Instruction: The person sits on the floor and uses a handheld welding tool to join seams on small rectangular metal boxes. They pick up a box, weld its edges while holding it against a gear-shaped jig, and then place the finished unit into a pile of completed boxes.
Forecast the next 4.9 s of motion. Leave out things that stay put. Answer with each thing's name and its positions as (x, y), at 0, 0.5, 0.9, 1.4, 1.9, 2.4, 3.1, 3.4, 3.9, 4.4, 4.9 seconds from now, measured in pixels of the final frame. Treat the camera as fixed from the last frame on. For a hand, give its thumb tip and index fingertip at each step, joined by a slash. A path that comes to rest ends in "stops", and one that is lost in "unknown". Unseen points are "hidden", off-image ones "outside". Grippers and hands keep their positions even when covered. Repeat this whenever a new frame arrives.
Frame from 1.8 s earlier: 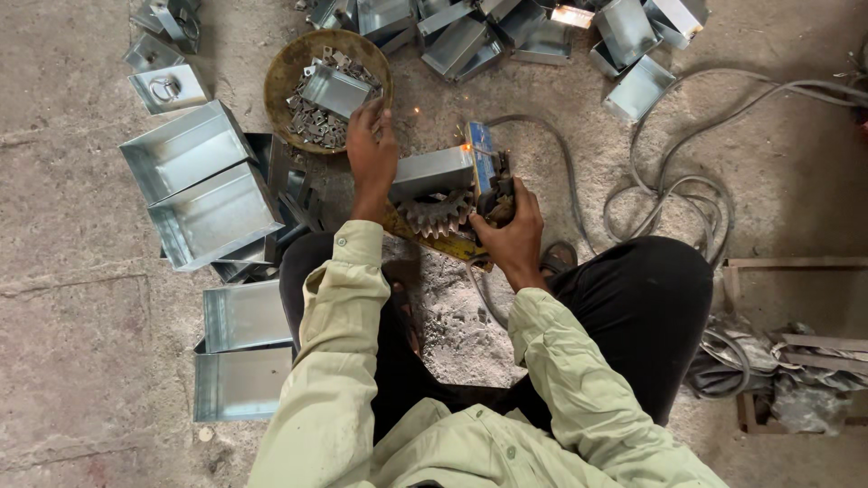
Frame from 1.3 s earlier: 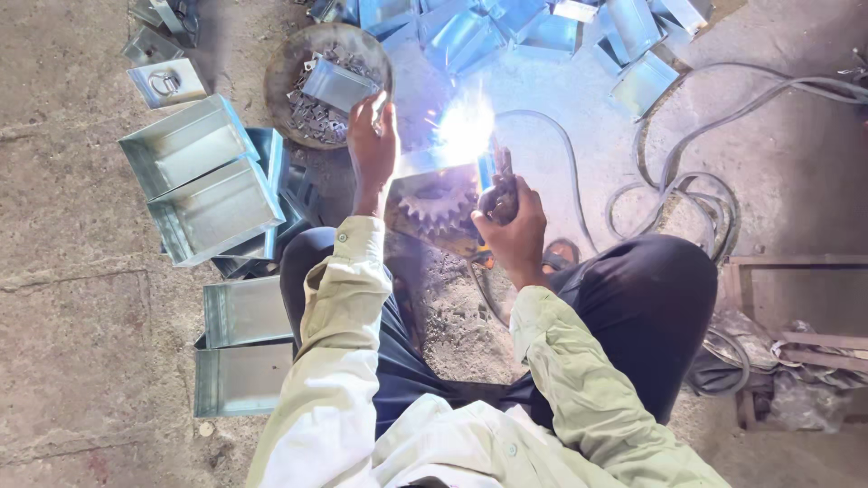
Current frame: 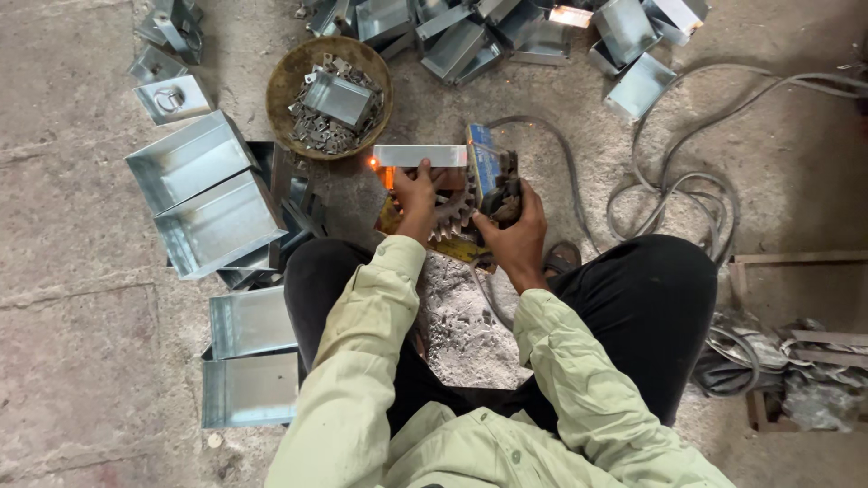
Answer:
rectangular galvanized metal box: (420, 163) (415, 160) (419, 159) (418, 156) (417, 157) (418, 159) (417, 159) (416, 159) (421, 169) (428, 182) (432, 185)
left hand: (426, 161)/(415, 157) (420, 157)/(419, 164) (424, 157)/(422, 162) (425, 153)/(424, 162) (425, 153)/(426, 156) (423, 156)/(421, 162) (425, 157)/(422, 163) (421, 156)/(417, 162) (435, 197)/(433, 182) (437, 174)/(446, 158) (403, 143)/(397, 127)
right hand: (477, 214)/(517, 178) (482, 219)/(515, 181) (485, 217)/(511, 184) (490, 210)/(507, 181) (494, 214)/(510, 182) (486, 215)/(513, 183) (489, 215)/(504, 184) (493, 209)/(520, 180) (494, 209)/(520, 183) (491, 211)/(521, 182) (487, 218)/(517, 179)

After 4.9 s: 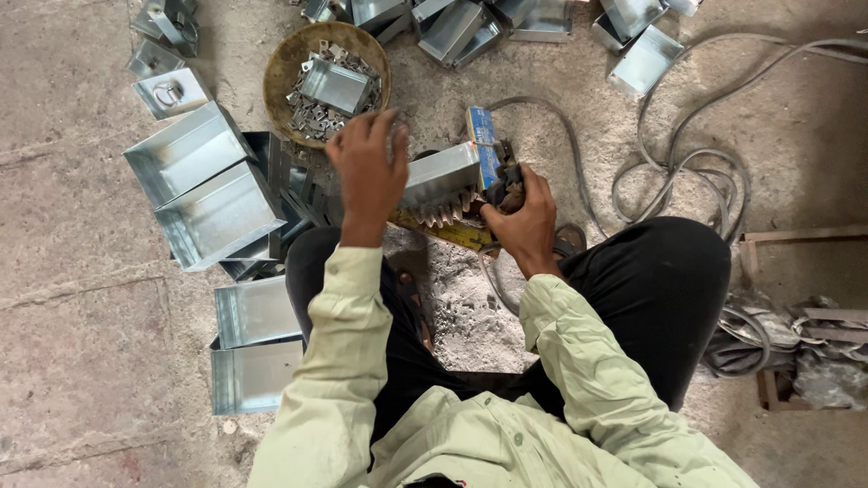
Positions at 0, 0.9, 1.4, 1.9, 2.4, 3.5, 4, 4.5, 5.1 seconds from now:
black welding electrode holder: (507, 184) (510, 188) (504, 181) (504, 183) (505, 181) (553, 169) (513, 178) (507, 181) (519, 186)
rectangular galvanized metal box: (437, 175) (437, 175) (437, 175) (437, 175) (437, 175) (437, 175) (434, 176) (432, 167) (420, 186)
left hand: (401, 133)/(394, 117) (370, 130)/(365, 126) (365, 128)/(362, 122) (368, 127)/(364, 123) (365, 125)/(361, 120) (380, 134)/(370, 120) (418, 157)/(401, 126) (391, 133)/(375, 109) (433, 188)/(414, 151)
right hand: (489, 207)/(519, 164) (491, 198)/(510, 170) (486, 203)/(516, 160) (486, 203)/(517, 159) (483, 204)/(513, 164) (528, 178)/(572, 162) (487, 201)/(520, 167) (490, 204)/(513, 173) (489, 200)/(538, 169)

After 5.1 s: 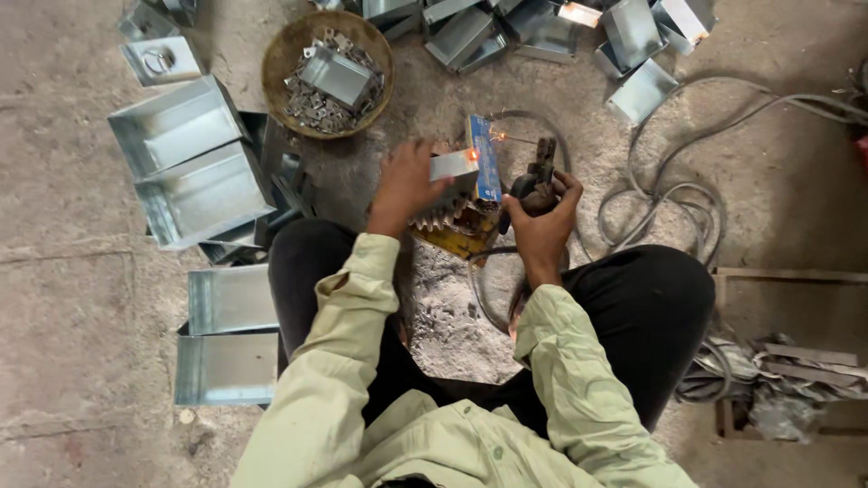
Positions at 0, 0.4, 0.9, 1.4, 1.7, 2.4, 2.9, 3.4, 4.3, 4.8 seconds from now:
black welding electrode holder: (536, 186) (537, 183) (517, 193) (519, 187) (517, 186) (519, 185) (521, 183) (529, 175) (531, 179) (547, 173)
rectangular galvanized metal box: (434, 172) (418, 123) (419, 137) (431, 135) (432, 135) (432, 136) (433, 135) (427, 131) (411, 143) (427, 135)
left hand: (443, 177)/(429, 136) (423, 133)/(405, 125) (421, 138)/(417, 135) (427, 138)/(434, 141) (428, 140)/(433, 141) (430, 136)/(435, 142) (434, 135)/(436, 140) (427, 136)/(429, 137) (417, 137)/(415, 137) (432, 132)/(425, 130)
right hand: (504, 196)/(557, 172) (504, 195)/(555, 172) (490, 206)/(539, 176) (490, 201)/(535, 171) (489, 201)/(534, 170) (491, 199)/(534, 169) (496, 198)/(531, 169) (499, 186)/(549, 162) (498, 192)/(551, 168) (514, 182)/(561, 166)

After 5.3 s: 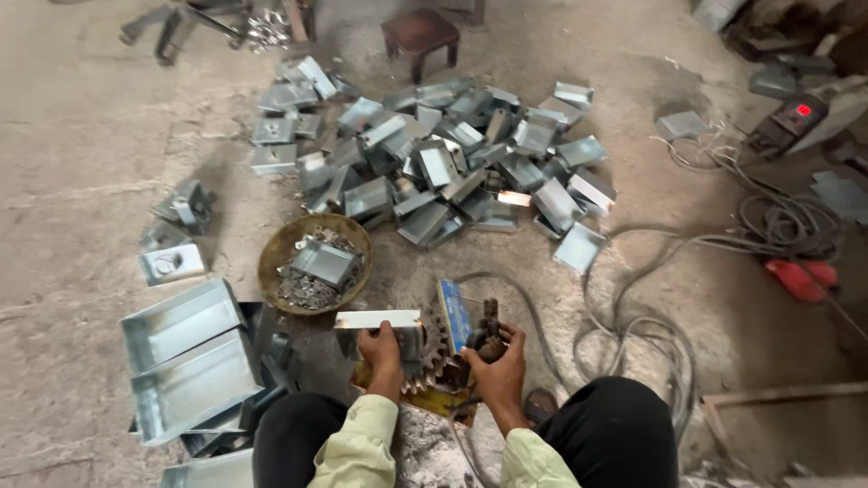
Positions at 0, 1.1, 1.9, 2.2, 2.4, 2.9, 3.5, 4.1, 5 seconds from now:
black welding electrode holder: (488, 338) (502, 349) (523, 371) (506, 373) (504, 349) (490, 355) (478, 363) stops
rectangular galvanized metal box: hidden outside outside (324, 406) (409, 348) stops
left hand: (393, 318)/(383, 316) outside outside (352, 410)/(338, 367) (420, 350)/(423, 318) (426, 354)/(423, 307) (360, 291)/(354, 281) (341, 293)/(340, 287) (347, 289)/(344, 281)
right hand: (468, 348)/(504, 327) (479, 346)/(503, 329) (542, 336)/(529, 357) (511, 350)/(508, 355) (488, 353)/(503, 345) (462, 372)/(500, 338) (456, 384)/(485, 348) (455, 385)/(485, 349) (452, 388)/(477, 354)

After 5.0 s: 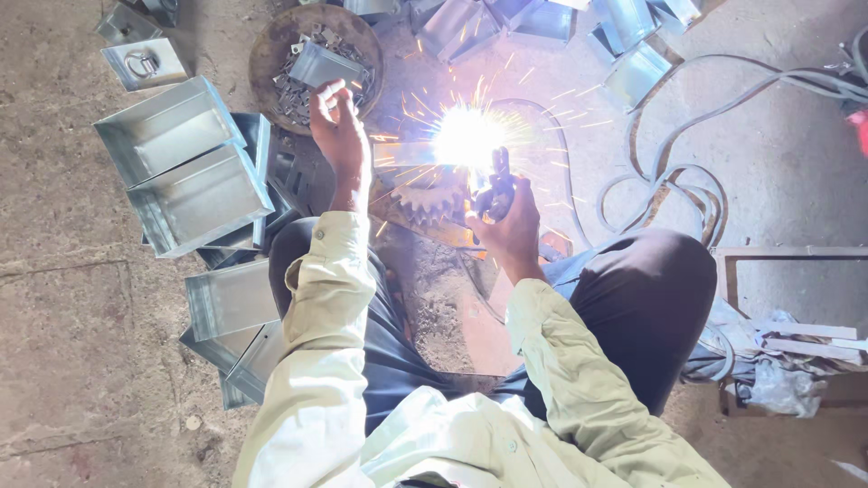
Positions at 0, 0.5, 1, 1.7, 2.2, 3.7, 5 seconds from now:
rectangular galvanized metal box: (420, 163) (420, 163) (430, 131) (419, 142) (420, 135) (416, 170) hidden
left hand: (345, 90)/(341, 79) (358, 92)/(354, 79) (433, 150)/(412, 131) (416, 143)/(423, 146) (417, 146)/(422, 147) (426, 163)/(434, 148) (373, 136)/(354, 116)
right hand: (468, 214)/(500, 180) (480, 204)/(520, 174) (480, 205)/(523, 175) (468, 214)/(509, 172) (473, 208)/(509, 173) (480, 209)/(521, 177) (481, 205)/(505, 185)

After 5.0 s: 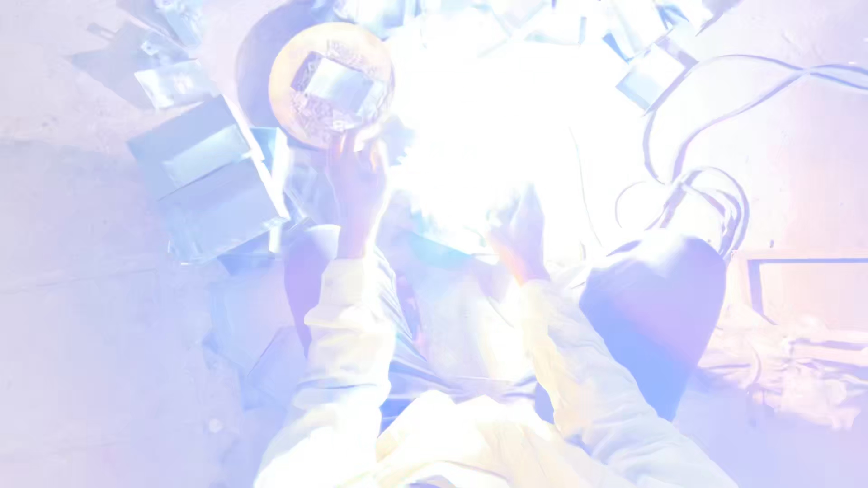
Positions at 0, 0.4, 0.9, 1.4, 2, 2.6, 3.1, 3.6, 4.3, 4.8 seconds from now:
rectangular galvanized metal box: hidden (433, 184) (433, 184) (433, 184) (427, 140) (418, 158) stops
left hand: (377, 145)/(359, 127) (377, 149)/(369, 133) (378, 147)/(373, 131) (409, 141)/(408, 120) (435, 152)/(417, 148) (416, 157)/(417, 156) (419, 159)/(427, 162) stops
right hand: (484, 208)/(507, 188) (475, 217)/(513, 178) (476, 218)/(503, 184) (484, 209)/(522, 181) (482, 208)/(525, 177) (470, 218)/(509, 180) (470, 216)/(510, 173) stops

